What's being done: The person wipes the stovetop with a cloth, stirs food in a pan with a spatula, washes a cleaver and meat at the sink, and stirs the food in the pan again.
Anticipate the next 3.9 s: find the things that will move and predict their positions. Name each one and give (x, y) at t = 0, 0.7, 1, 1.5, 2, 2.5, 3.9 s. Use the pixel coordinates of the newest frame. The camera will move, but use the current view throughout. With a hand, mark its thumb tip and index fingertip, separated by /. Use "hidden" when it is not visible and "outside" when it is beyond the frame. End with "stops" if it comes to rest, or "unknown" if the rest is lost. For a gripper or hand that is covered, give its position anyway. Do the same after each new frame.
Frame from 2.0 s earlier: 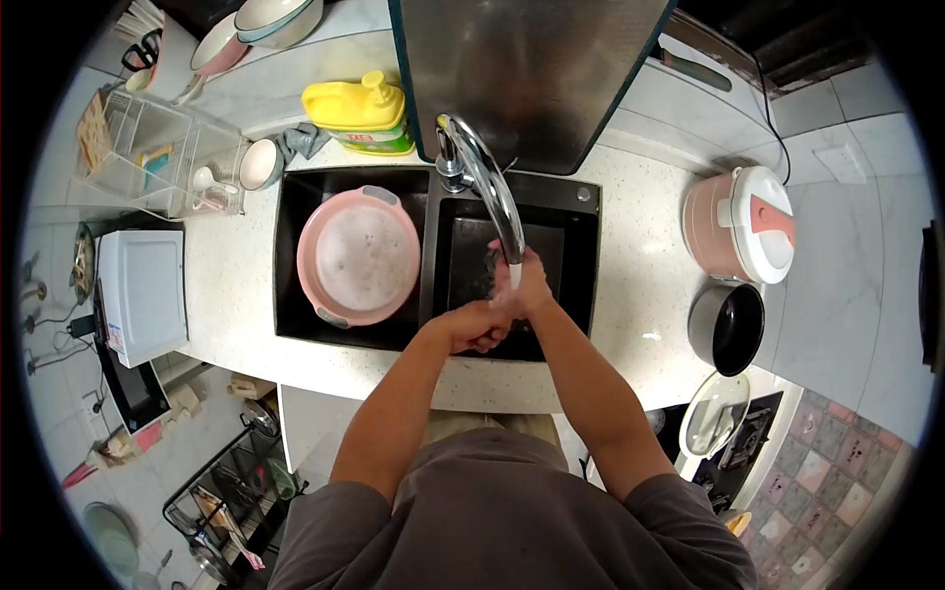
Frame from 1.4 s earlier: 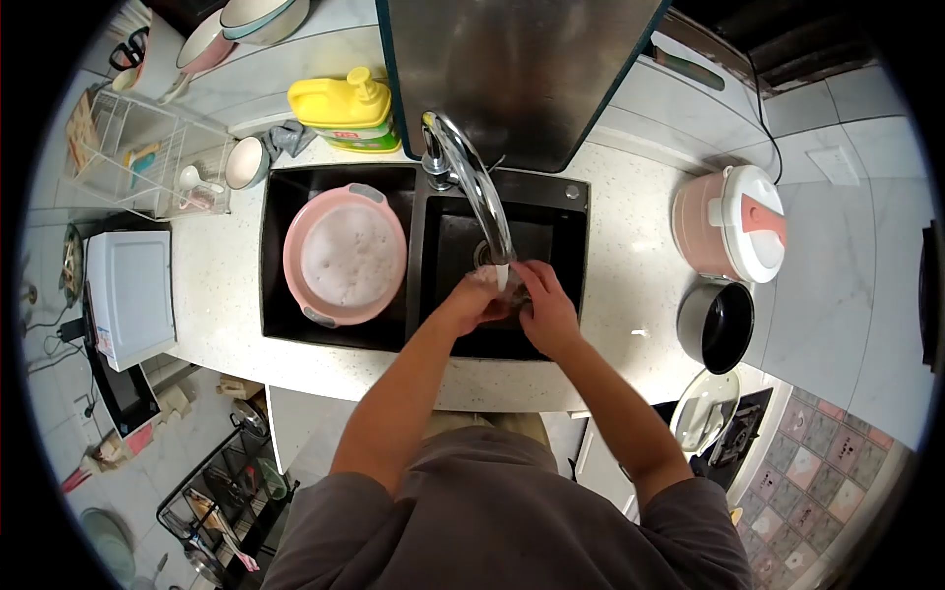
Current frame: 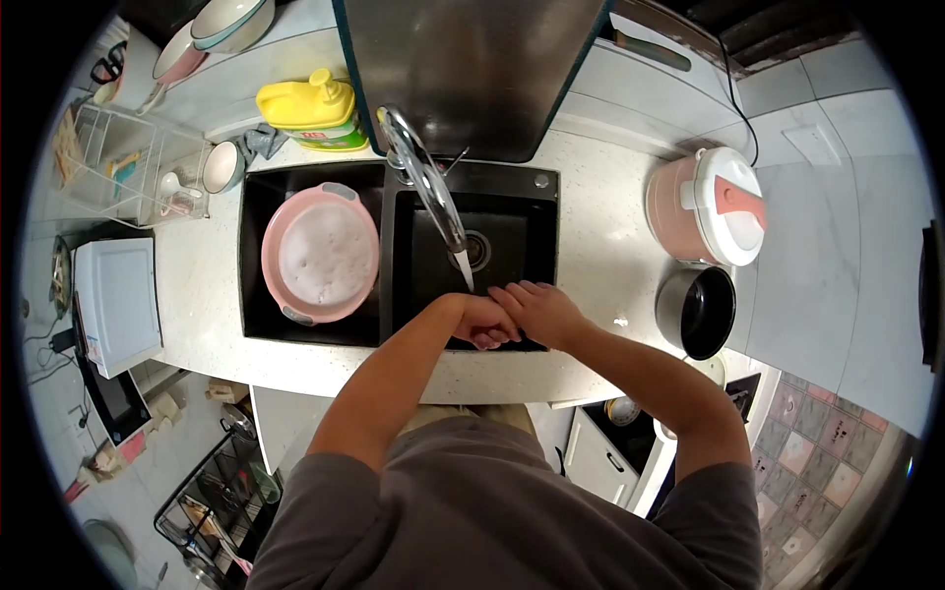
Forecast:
pink cloth: (499, 327) (509, 305) (516, 315) (544, 320) (532, 311) (518, 328) (397, 256)
left hand: (519, 334)/(502, 330) (495, 306)/(490, 308) (502, 309)/(499, 301) (546, 332)/(539, 330) (517, 318)/(512, 316) (521, 329)/(509, 317) (423, 242)/(416, 255)
right hand: (510, 317)/(499, 292) (513, 310)/(519, 313) (507, 327)/(508, 331) (549, 321)/(543, 265) (539, 315)/(545, 316) (581, 305)/(574, 300) (455, 176)/(465, 149)

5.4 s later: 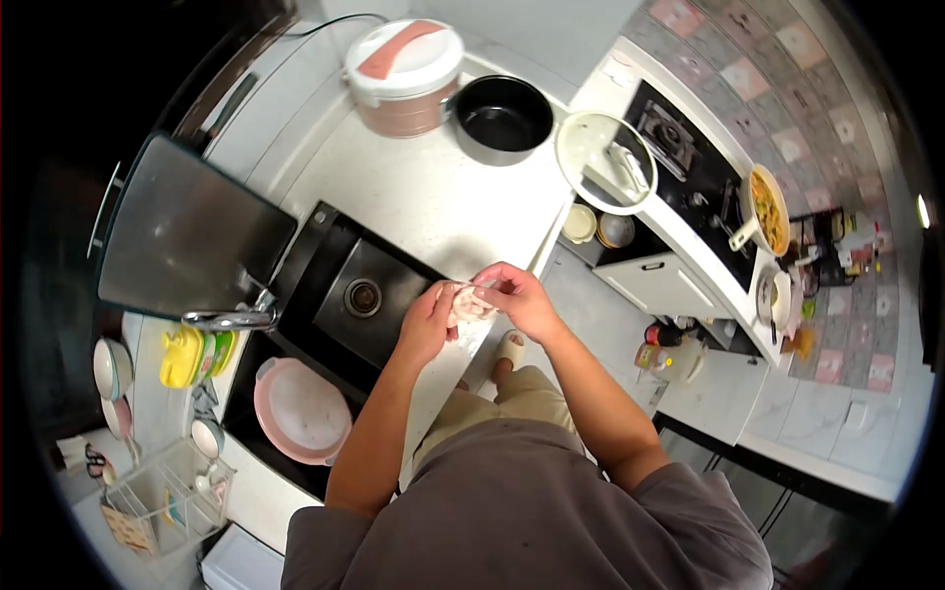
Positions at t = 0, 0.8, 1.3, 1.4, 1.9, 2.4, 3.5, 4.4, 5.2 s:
pink cloth: (471, 304) (619, 266) (650, 295) (679, 321) (731, 382) (755, 413) (761, 379) (736, 272) (694, 227)
left hand: (454, 288)/(465, 293) (609, 249)/(607, 246) (652, 263)/(654, 266) (686, 307)/(687, 302) (753, 366)/(751, 372) (761, 405)/(764, 393) (762, 377)/(758, 389) (724, 288)/(732, 268) (662, 307)/(670, 293)
right hand: (478, 294)/(476, 282) (630, 268)/(624, 261) (675, 294)/(682, 282) (679, 311)/(676, 304) (726, 375)/(732, 363) (764, 414)/(763, 396) (763, 383)/(768, 378) (737, 297)/(738, 291) (692, 236)/(692, 222)

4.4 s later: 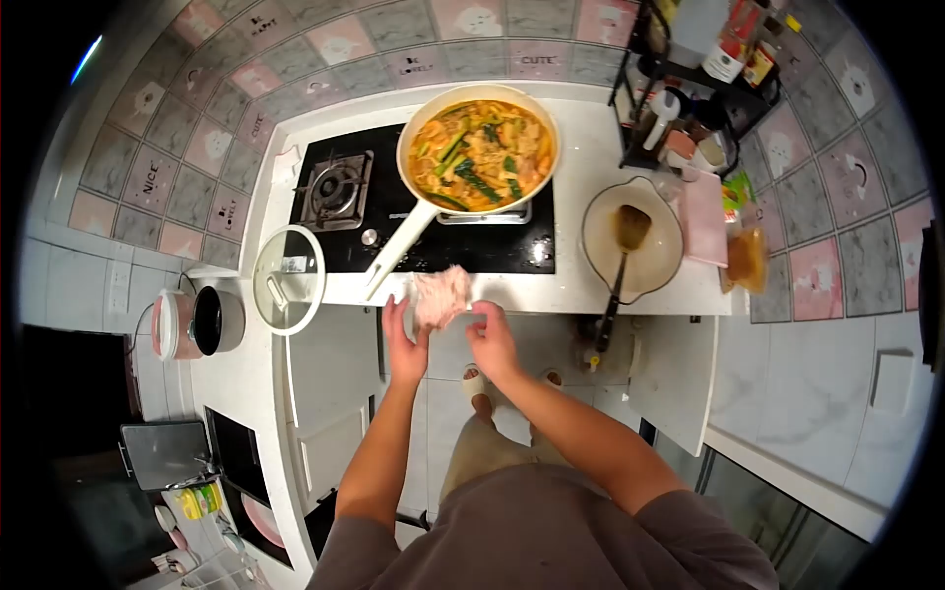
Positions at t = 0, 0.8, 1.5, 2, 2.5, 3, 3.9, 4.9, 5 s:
pink cloth: (440, 296) (376, 275) (459, 250) (533, 246) (558, 265) (556, 258) (514, 283) (422, 257) (415, 260)
left hand: (429, 332)/(414, 304) (391, 384)/(394, 364) (414, 405)/(422, 393) (413, 406)/(421, 393) (413, 408)/(423, 398) (420, 412)/(430, 405) (417, 411)/(427, 405) (382, 310)/(384, 296) (393, 307)/(395, 282)
right hand: (468, 326)/(474, 311) (376, 289)/(367, 274) (462, 271)/(461, 250) (489, 262)/(507, 233) (536, 281)/(543, 257) (534, 267)/(544, 247) (488, 309)/(485, 289) (403, 286)/(396, 269) (406, 286)/(396, 269)

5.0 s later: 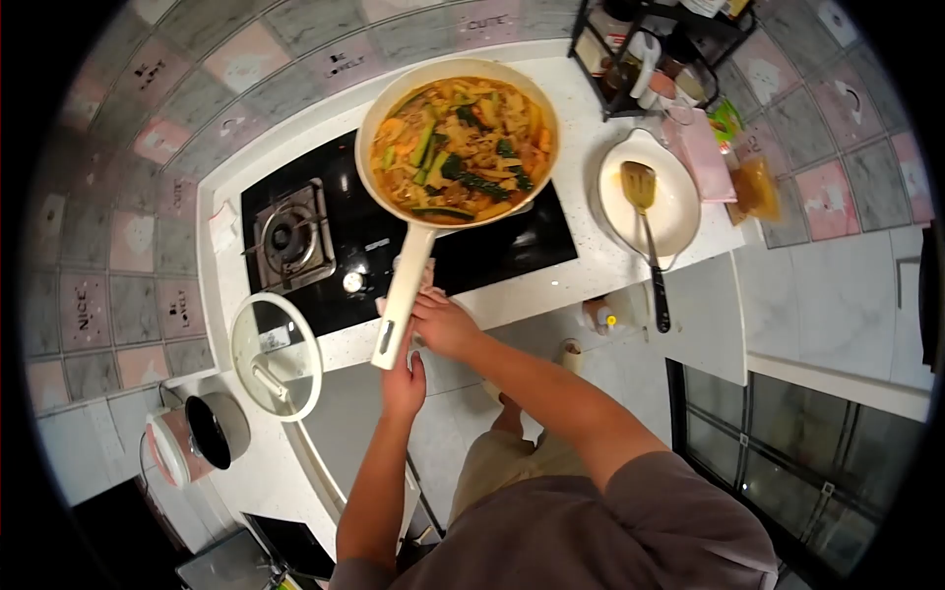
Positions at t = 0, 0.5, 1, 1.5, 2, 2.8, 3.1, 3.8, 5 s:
pink cloth: (418, 292) (593, 254) (597, 273) (568, 252) (584, 135) (560, 86) (544, 98) (534, 78) (568, 196)
left hand: (414, 355)/(405, 326) (583, 299)/(599, 264) (566, 329)/(581, 305) (554, 343)/(564, 321) (568, 345)/(575, 326) (592, 225)/(590, 214) (591, 239)/(588, 228) (570, 272)/(570, 263) (533, 347)/(537, 335)
right hand: (419, 326)/(400, 311) (592, 273)/(592, 252) (600, 286)/(592, 268) (577, 247)/(573, 240) (597, 135)/(586, 123) (557, 106)/(557, 91) (540, 106)/(535, 91) (540, 62)/(535, 59) (559, 223)/(562, 195)

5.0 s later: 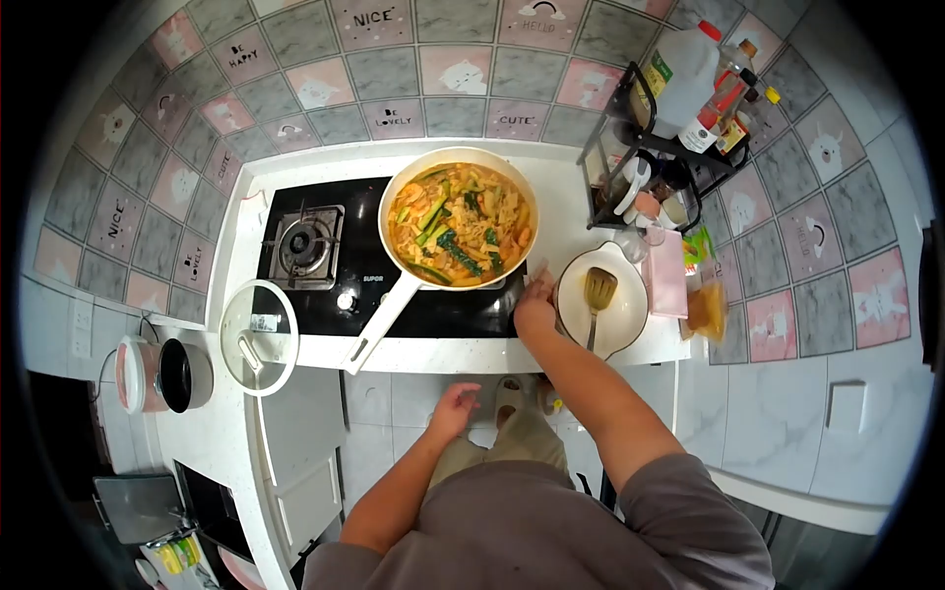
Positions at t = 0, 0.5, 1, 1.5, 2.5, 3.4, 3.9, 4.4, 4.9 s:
pink cloth: (537, 285) (515, 302) (409, 324) (436, 341) (254, 332) (376, 242) (384, 211) (355, 205) (362, 201)
left hand: (472, 397)/(478, 389) (437, 428)/(444, 420) (412, 436)/(418, 426) (408, 406)/(407, 385) (257, 380)/(252, 357) (239, 330)/(240, 316) (236, 337)/(238, 325) (235, 337)/(239, 328) (226, 338)/(229, 330)
right hand: (524, 305)/(532, 282) (512, 313)/(517, 294) (408, 353)/(398, 332) (438, 373)/(427, 348) (258, 338)/(256, 319) (365, 256)/(381, 245) (371, 216)/(386, 204) (359, 212)/(362, 206) (360, 201)/(367, 194)

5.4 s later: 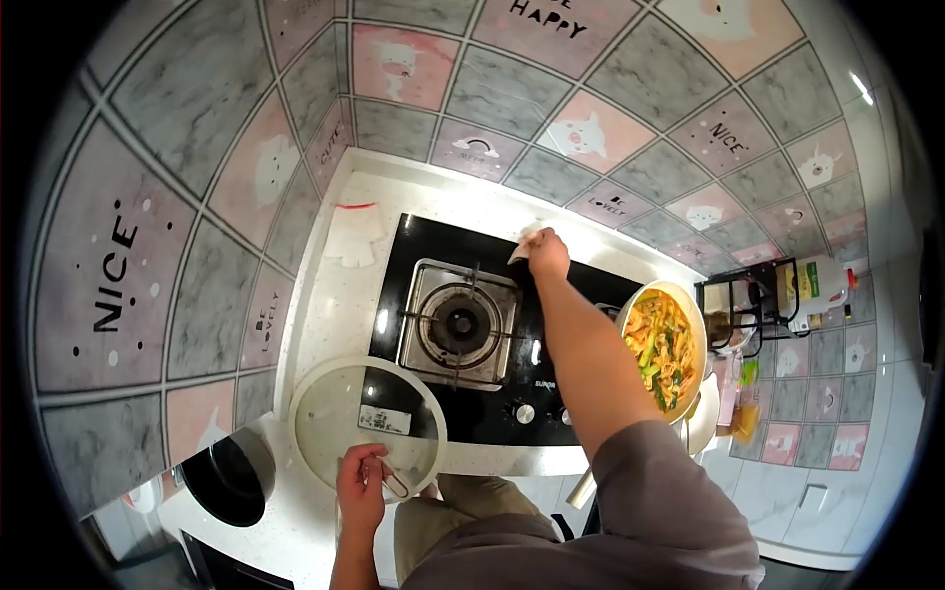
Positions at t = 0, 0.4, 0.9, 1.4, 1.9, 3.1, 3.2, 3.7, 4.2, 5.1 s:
pink cloth: (527, 245) (491, 220) outside outside outside hidden hidden hidden hidden hidden
slotted spatula with black handle: (689, 428) (689, 428) (689, 428) (689, 428) (689, 428) (689, 428) (689, 428) (688, 431) (747, 418) (709, 390)
left hand: (374, 460)/(380, 450) (364, 498)/(364, 484) outside outside outside outside outside/(518, 588) (587, 488)/(575, 477) (596, 479)/(580, 470) (608, 465)/(597, 472)
right hand: (529, 238)/(537, 237) (499, 212)/(495, 206) outside/(292, 589) outside outside (607, 581)/(604, 571) (676, 541)/(682, 534) (690, 472)/(683, 478) (768, 477)/(779, 458) (753, 429)/(748, 415)

